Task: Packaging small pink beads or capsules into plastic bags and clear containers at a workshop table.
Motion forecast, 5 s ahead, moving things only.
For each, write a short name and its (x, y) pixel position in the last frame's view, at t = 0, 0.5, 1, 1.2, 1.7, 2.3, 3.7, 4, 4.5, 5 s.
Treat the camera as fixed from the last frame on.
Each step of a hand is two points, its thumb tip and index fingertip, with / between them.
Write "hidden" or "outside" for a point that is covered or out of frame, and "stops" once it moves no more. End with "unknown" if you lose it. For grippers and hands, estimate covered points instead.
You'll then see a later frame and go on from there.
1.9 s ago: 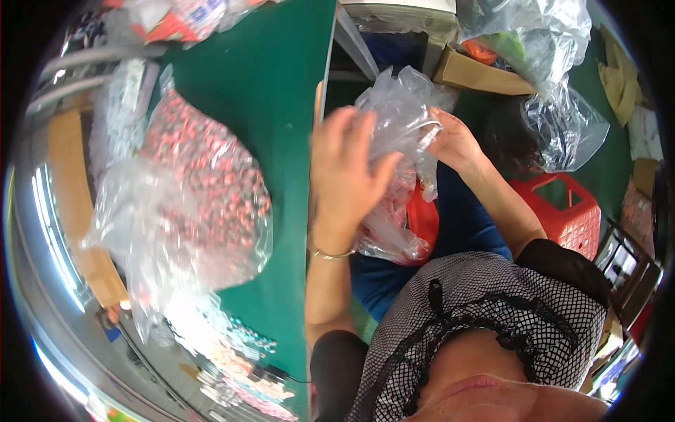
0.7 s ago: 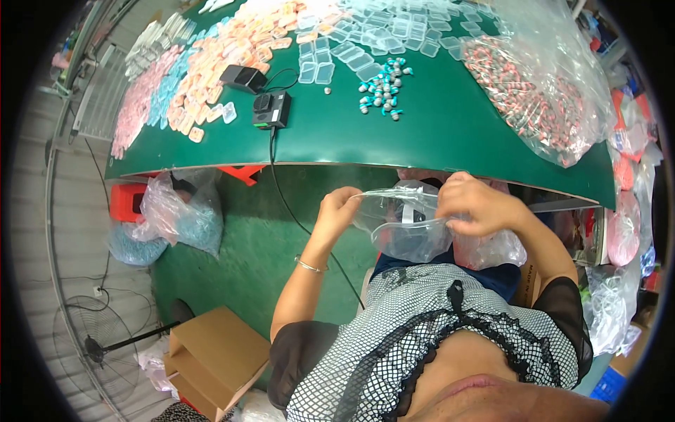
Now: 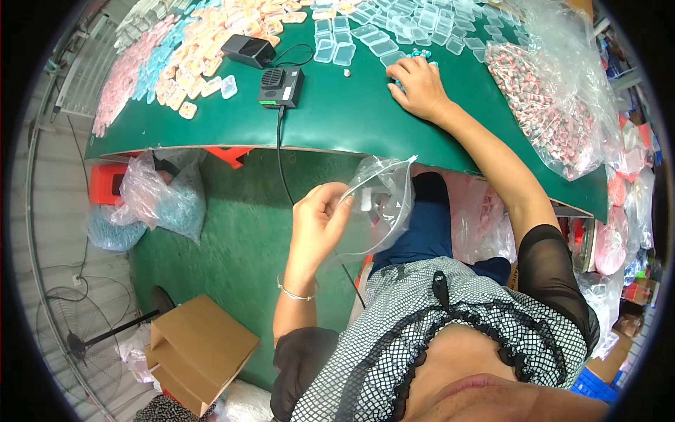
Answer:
clear zip bag: (378, 203) (388, 206) (396, 208) (397, 207) (404, 216) (417, 206) (415, 214) (423, 216) (447, 224) (511, 253)
handful of blue capsules: (404, 82) (414, 76) (426, 98) (431, 114) (397, 192) (400, 191) (400, 199) (413, 205) (435, 216) hidden
handful of blue capsules: (421, 55) (421, 55) (421, 55) (421, 55) (421, 55) (421, 55) (436, 167) (440, 186) (445, 219) hidden
left hand: (347, 199)/(346, 193) (367, 189)/(365, 185) (379, 187)/(379, 185) (380, 184)/(381, 183) (383, 178)/(387, 176) (394, 185)/(397, 183) (392, 183)/(396, 181) (409, 191)/(410, 187) (430, 202)/(432, 196) (508, 260)/(516, 237)
right hand: (391, 86)/(391, 73) (405, 74)/(403, 68) (420, 81)/(417, 79) (424, 94)/(417, 92) (382, 199)/(379, 196) (420, 115)/(416, 107) (414, 177)/(412, 173) (399, 218)/(397, 204) (455, 269)/(450, 248) (512, 260)/(517, 256)

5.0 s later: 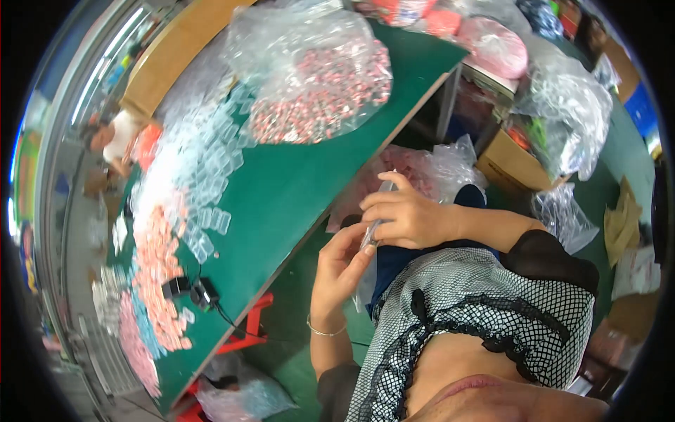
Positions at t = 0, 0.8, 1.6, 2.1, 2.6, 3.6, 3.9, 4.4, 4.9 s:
clear zip bag: (374, 237) (437, 179) (452, 181) (448, 198) (461, 176) (480, 171) (486, 173) (524, 44) (452, 26)
handful of blue capsules: hidden hidden hidden hidden (483, 193) hidden hidden (506, 77) hidden
handful of blue capsules: hidden hidden hidden hidden (486, 192) hidden hidden (508, 79) hidden
left hand: (371, 249)/(366, 223) (377, 159)/(385, 157) (423, 162)/(415, 137) (470, 170)/(466, 162) (390, 171)/(388, 165) (468, 142)/(468, 137) (498, 141)/(499, 138) (433, 101)/(433, 88) (430, 101)/(430, 92)
right hand: (385, 237)/(383, 232) (504, 157)/(500, 152) (489, 156)/(486, 146) (494, 161)/(497, 154) (531, 136)/(529, 129) (522, 183)/(499, 141) (480, 190)/(469, 163) (531, 2)/(526, 3) (466, 35)/(458, 19)

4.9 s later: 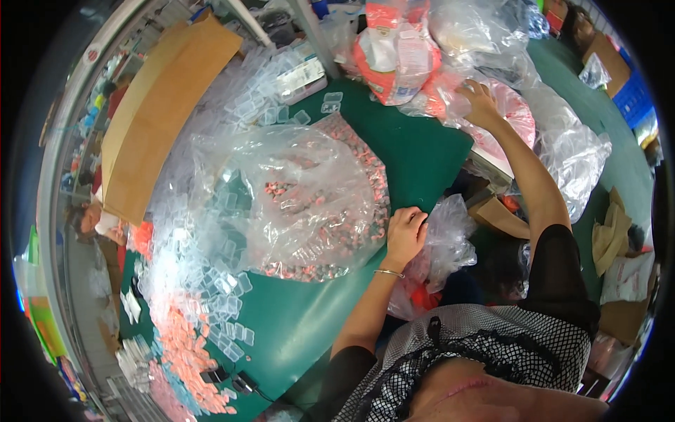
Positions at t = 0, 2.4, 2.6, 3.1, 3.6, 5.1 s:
bunch of small clear containers: (234, 340) (234, 340) (237, 338) (250, 283) (256, 269) (256, 269)
left hand: (425, 223)/(425, 215) (262, 296)/(244, 300) (233, 328)/(220, 338) (242, 277)/(229, 281) (218, 299)/(207, 305) (228, 243)/(221, 242)

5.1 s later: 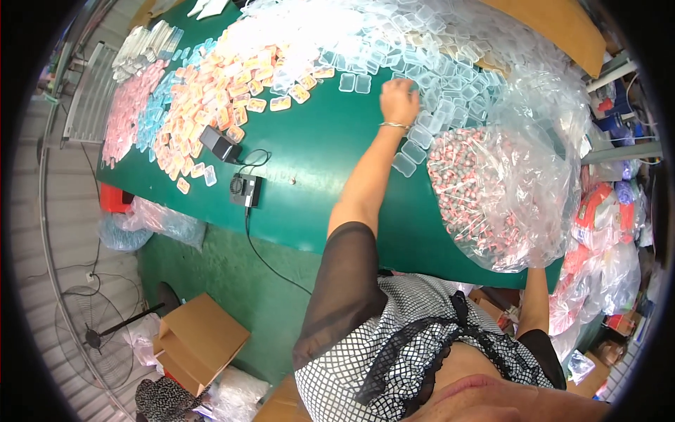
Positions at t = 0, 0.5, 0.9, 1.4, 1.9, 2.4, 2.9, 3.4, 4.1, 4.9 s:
large plastic bag of pink pieces: (427, 283) (427, 283) (427, 283) (427, 283) (427, 283) (427, 283) (427, 283) (451, 256) (439, 236) (432, 240)
left hand: (413, 94)/(409, 84) (320, 80)/(317, 79) (328, 79)/(325, 79) (360, 144)/(362, 137) (414, 228)/(416, 222) (454, 311)/(460, 307) (452, 321)/(463, 321) (461, 279)/(475, 275) (439, 246)/(439, 243) (402, 244)/(405, 238)

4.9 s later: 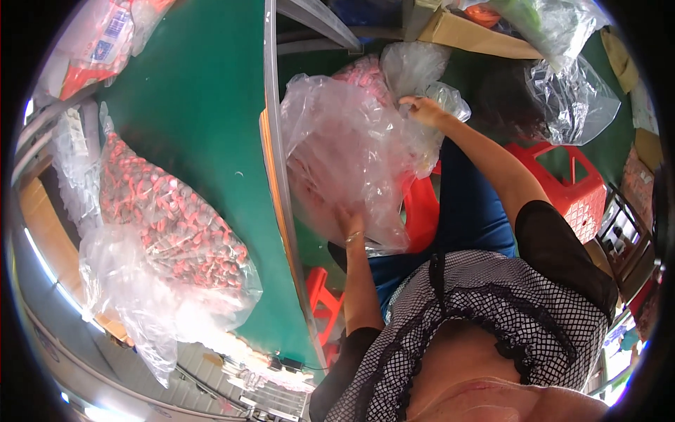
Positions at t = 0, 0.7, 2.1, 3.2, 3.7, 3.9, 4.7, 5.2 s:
large plastic bag of pink pieces: (343, 158) (352, 134) (336, 128) stops
clear zip bag: hidden hidden hidden (393, 65) (396, 69) (393, 71) (407, 61) (415, 70)
left hand: (350, 206)/(342, 200) (393, 152)/(386, 139) (408, 134)/(399, 122) (372, 71)/(373, 64) (405, 114)/(391, 93) (396, 98)/(388, 91) (421, 114)/(419, 117) (414, 135)/(408, 127)
right hand: (409, 112)/(399, 103) (430, 127)/(424, 124) (425, 133)/(423, 132) (419, 116)/(409, 97) (417, 105)/(411, 97) (416, 104)/(409, 99) (416, 90)/(413, 80) (419, 87)/(420, 72)

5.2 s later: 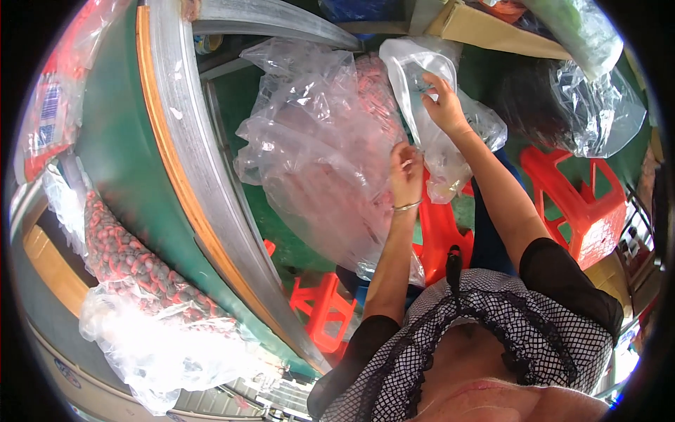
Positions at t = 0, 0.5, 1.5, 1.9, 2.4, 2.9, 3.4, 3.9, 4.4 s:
large plastic bag of pink pieces: (332, 158) (336, 164) (364, 208) (363, 215) (367, 220) (361, 203) (359, 243) (331, 328) (341, 363)
clear zip bag: (417, 84) (403, 82) (430, 161) (430, 161) (430, 161) hidden hidden hidden hidden
left hand: (419, 155)/(412, 146) (340, 187)/(309, 190) (463, 288)/(453, 272) (387, 242)/(380, 215) (405, 248)/(395, 229) (399, 263)/(396, 252) (397, 267)/(393, 256) (359, 338)/(352, 336) (301, 356)/(288, 360)
right hand: (424, 96)/(424, 78) (427, 95)/(423, 83) (431, 194)/(418, 182) (421, 266)/(401, 258) (441, 166)/(431, 142) outside outside (374, 137)/(352, 138) (280, 356)/(278, 361)

